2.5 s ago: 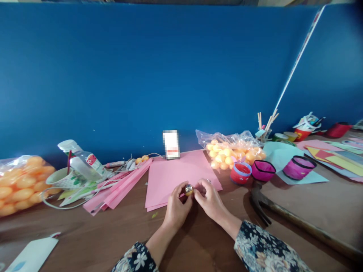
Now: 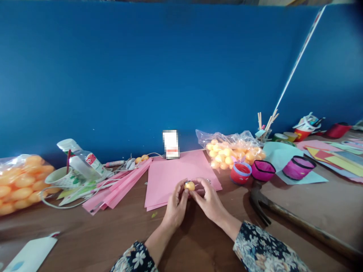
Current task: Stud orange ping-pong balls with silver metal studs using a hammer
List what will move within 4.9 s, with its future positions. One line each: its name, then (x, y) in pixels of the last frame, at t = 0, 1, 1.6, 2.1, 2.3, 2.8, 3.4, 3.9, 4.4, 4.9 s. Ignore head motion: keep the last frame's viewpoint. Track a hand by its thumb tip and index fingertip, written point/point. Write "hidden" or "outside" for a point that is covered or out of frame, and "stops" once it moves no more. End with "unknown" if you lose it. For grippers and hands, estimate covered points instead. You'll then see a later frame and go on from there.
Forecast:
right hand: (192, 190)/(192, 182) (192, 192)/(191, 183) (192, 192)/(191, 184) (194, 190)/(190, 180) (193, 190)/(190, 179) (193, 189)/(190, 179) (196, 190)/(192, 190) (196, 190)/(192, 190) (193, 189)/(191, 182) (193, 187)/(191, 183)

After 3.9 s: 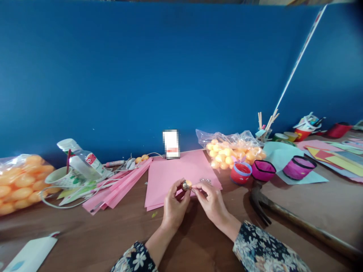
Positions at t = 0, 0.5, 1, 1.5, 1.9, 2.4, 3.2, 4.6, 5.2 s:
right hand: (196, 189)/(192, 190) (193, 189)/(191, 182) (193, 187)/(191, 183) (192, 189)/(189, 181) (195, 186)/(191, 181) (193, 190)/(194, 184) (192, 193)/(190, 182) (197, 182)/(192, 183) (196, 184)/(191, 185)

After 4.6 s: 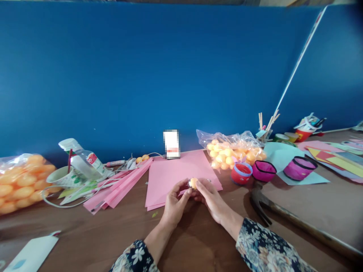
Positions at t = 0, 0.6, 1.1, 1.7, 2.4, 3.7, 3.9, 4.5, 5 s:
orange ping-pong ball with silver studs: (193, 184) (192, 184) (192, 184) (192, 186) (191, 187) (188, 186) (188, 186) (188, 189) (187, 186)
right hand: (197, 182)/(192, 183) (196, 184)/(192, 185) (194, 186)/(191, 183) (193, 191)/(192, 177) (193, 189)/(191, 182) (194, 189)/(190, 181) (193, 190)/(190, 182) (192, 194)/(191, 186) (205, 179)/(202, 174)

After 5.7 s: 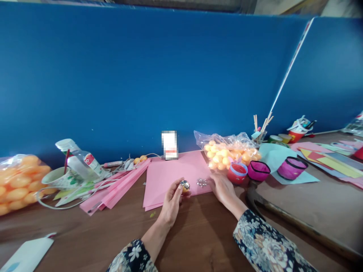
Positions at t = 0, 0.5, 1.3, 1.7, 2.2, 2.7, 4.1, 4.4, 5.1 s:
right hand: (210, 180)/(208, 181) (211, 180)/(209, 180) (210, 177)/(208, 175) (202, 181)/(200, 179) (197, 183)/(194, 184) (194, 185)/(192, 186) (192, 187)/(191, 189) stops

